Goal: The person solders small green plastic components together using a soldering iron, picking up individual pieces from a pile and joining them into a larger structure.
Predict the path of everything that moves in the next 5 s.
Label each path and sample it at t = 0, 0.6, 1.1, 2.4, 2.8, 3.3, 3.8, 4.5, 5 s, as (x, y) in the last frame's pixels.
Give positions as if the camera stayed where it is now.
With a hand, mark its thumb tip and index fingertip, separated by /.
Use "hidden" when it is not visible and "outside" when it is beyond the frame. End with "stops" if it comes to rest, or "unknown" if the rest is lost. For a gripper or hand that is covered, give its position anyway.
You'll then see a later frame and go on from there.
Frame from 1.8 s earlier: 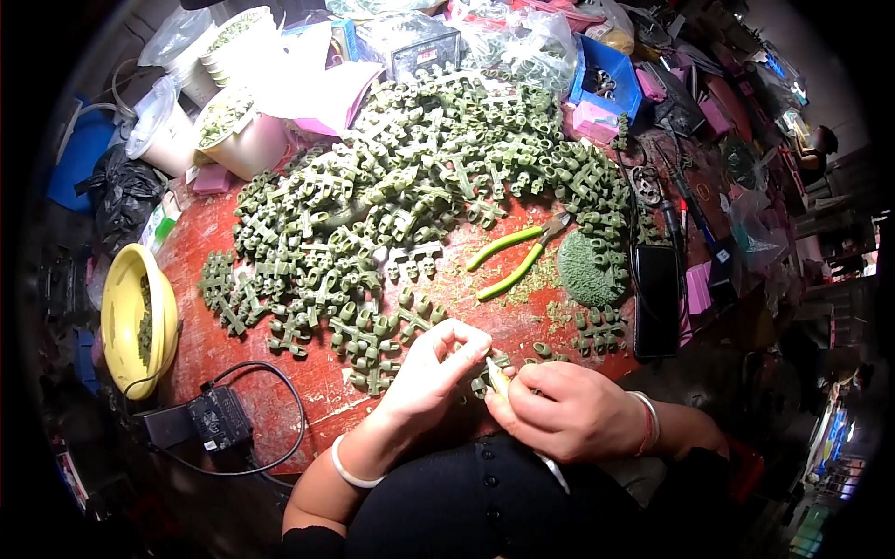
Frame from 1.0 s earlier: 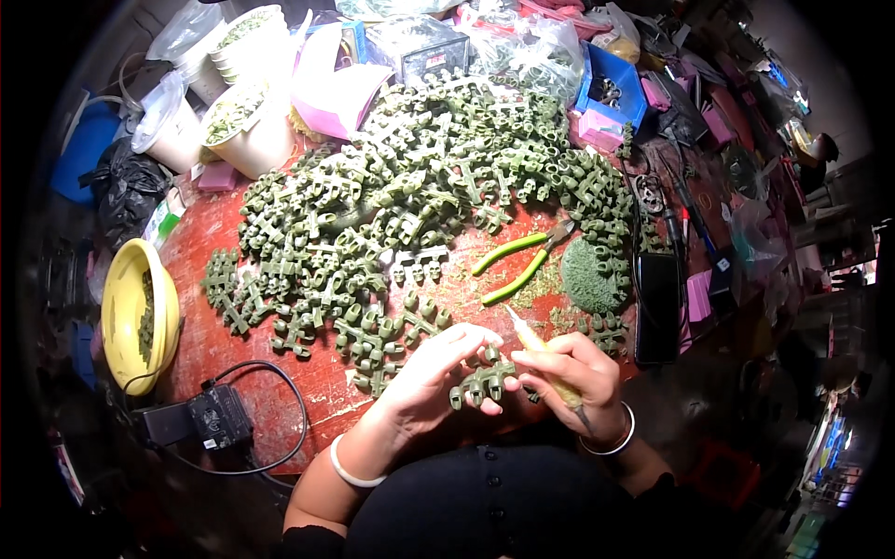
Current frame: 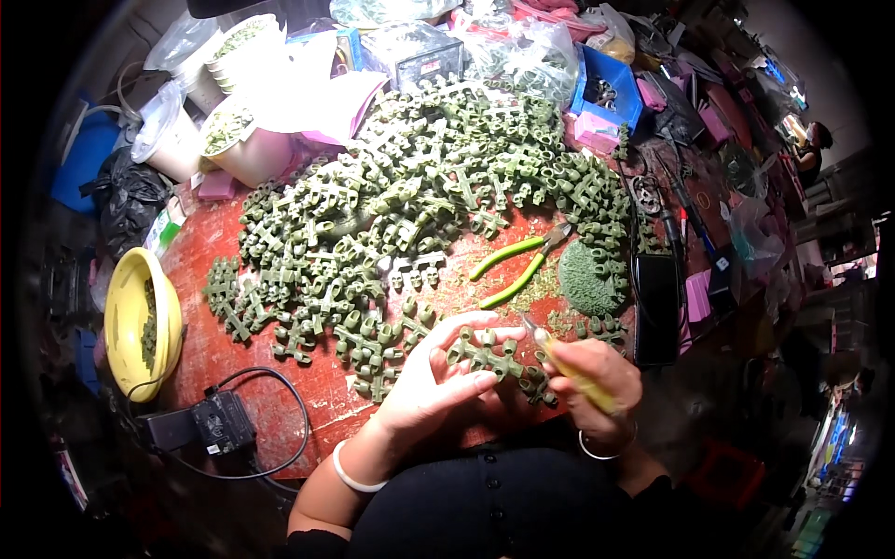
green plastic sprue of small parts: (484, 356) (484, 361) (487, 357) (467, 345) (468, 345) (467, 342) (469, 344) (472, 349) (488, 350)
yellow-handled craft knife: (575, 370) (588, 377) (688, 248) (622, 355) (622, 355) (633, 353) (626, 356) (638, 350) (712, 253)
black soldering iron: (670, 225) (670, 225) (671, 231) (570, 357) (570, 357) (583, 355) (574, 357) (588, 352) (710, 220)
left hand: (491, 377)/(495, 317) (490, 385)/(498, 318) (493, 388)/(488, 307) (471, 373)/(475, 303) (472, 373)/(472, 298) (467, 367)/(472, 298) (471, 368)/(475, 304) (474, 378)/(478, 303) (485, 372)/(486, 300)
right hand: (544, 383)/(547, 352) (551, 389)/(558, 360) (671, 239)/(677, 229) (581, 373)/(599, 345) (580, 373)/(599, 345) (590, 373)/(609, 344) (584, 373)/(602, 346) (592, 368)/(613, 341) (701, 243)/(710, 227)

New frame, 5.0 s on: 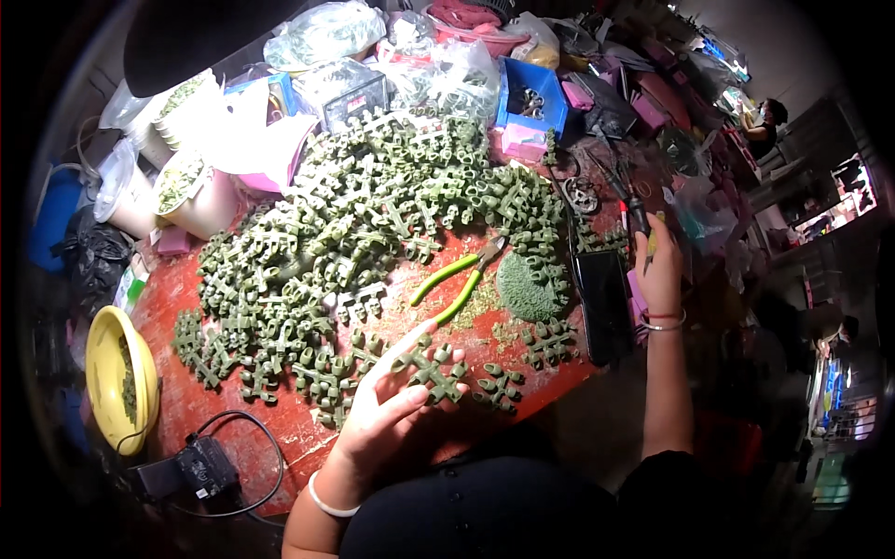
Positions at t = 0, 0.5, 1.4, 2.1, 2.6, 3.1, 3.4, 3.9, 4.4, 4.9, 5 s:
green plastic sprue of small parts: (431, 370) (437, 369) (456, 389) (451, 395) (466, 396) (469, 397) (460, 392) (445, 387) (442, 388) (436, 381) (434, 380)
yellow-handled craft knife: (653, 240) (632, 232) (514, 385) (530, 352) (525, 353) (527, 346) (527, 384) (509, 389) (514, 385) (513, 404) (511, 404)
black soldering iron: (636, 210) (586, 221) stops
left hand: (427, 392)/(425, 324) (428, 382)/(428, 320) (447, 400)/(457, 350) (444, 398)/(463, 356) (450, 400)/(468, 371) (451, 400)/(474, 371) (457, 400)/(465, 364) (443, 390)/(448, 359) (447, 394)/(437, 365) (441, 389)/(434, 367) (439, 385)/(431, 366)
right hand: (641, 232)/(648, 216) (621, 228)/(623, 205) (485, 393)/(475, 371) (498, 372)/(491, 349) (503, 374)/(496, 360) (502, 365)/(498, 348) (496, 398)/(493, 375) (481, 393)/(475, 373) (484, 404)/(482, 378) (484, 410)/(473, 386) (480, 412)/(471, 386)

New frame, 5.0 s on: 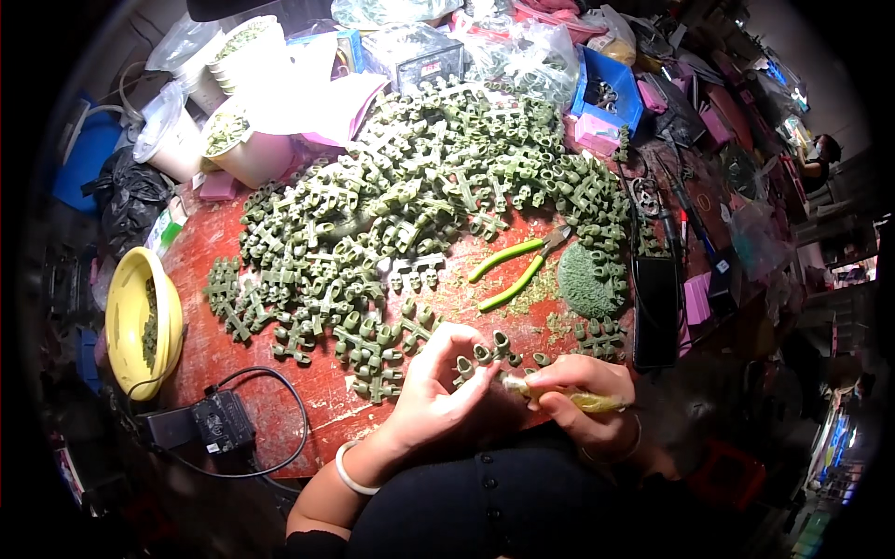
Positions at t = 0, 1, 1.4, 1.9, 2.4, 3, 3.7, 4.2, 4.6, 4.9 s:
green plastic sprue of small parts: (485, 362) (470, 350) (472, 349) (460, 351) (481, 363) (496, 381) (488, 373) (498, 377) (515, 393) (516, 394)
yellow-handled craft knife: (566, 398) (497, 434) (497, 436) (497, 432) (559, 394) (587, 368) (586, 373) (606, 346) (572, 351) (575, 356)
left hand: (489, 368)/(486, 347) (481, 354)/(464, 341) (479, 357)/(465, 339) (473, 355)/(452, 337) (492, 372)/(484, 349) (506, 392)/(511, 361) (488, 381)/(505, 349) (502, 388)/(516, 361) (508, 403)/(521, 384) (508, 403)/(523, 385)
right hand: (533, 402)/(529, 374) (473, 422)/(472, 383) (473, 424)/(462, 393) (475, 421)/(467, 387) (514, 401)/(511, 380) (549, 380)/(547, 365) (553, 378)/(550, 366) (573, 364)/(578, 344) (556, 372)/(551, 352) (552, 378)/(552, 360)

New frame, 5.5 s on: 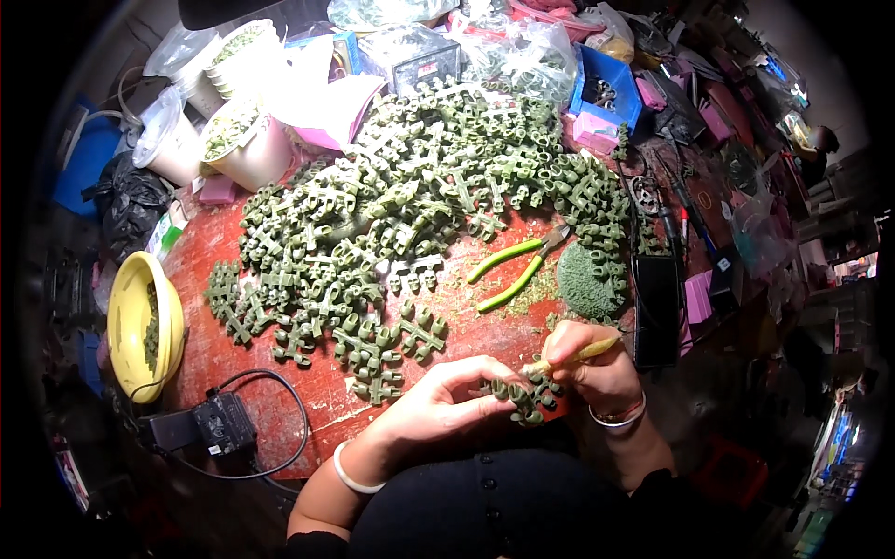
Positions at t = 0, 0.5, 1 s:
green plastic sprue of small parts: (515, 395) (514, 389) (497, 361)
yellow-handled craft knife: (573, 355) (572, 348) (628, 336)
left hand: (503, 405)/(519, 386) (504, 400)/(518, 382) (494, 374)/(498, 350)
right hand: (550, 377)/(550, 362) (548, 370)/(546, 355) (631, 369)/(609, 358)

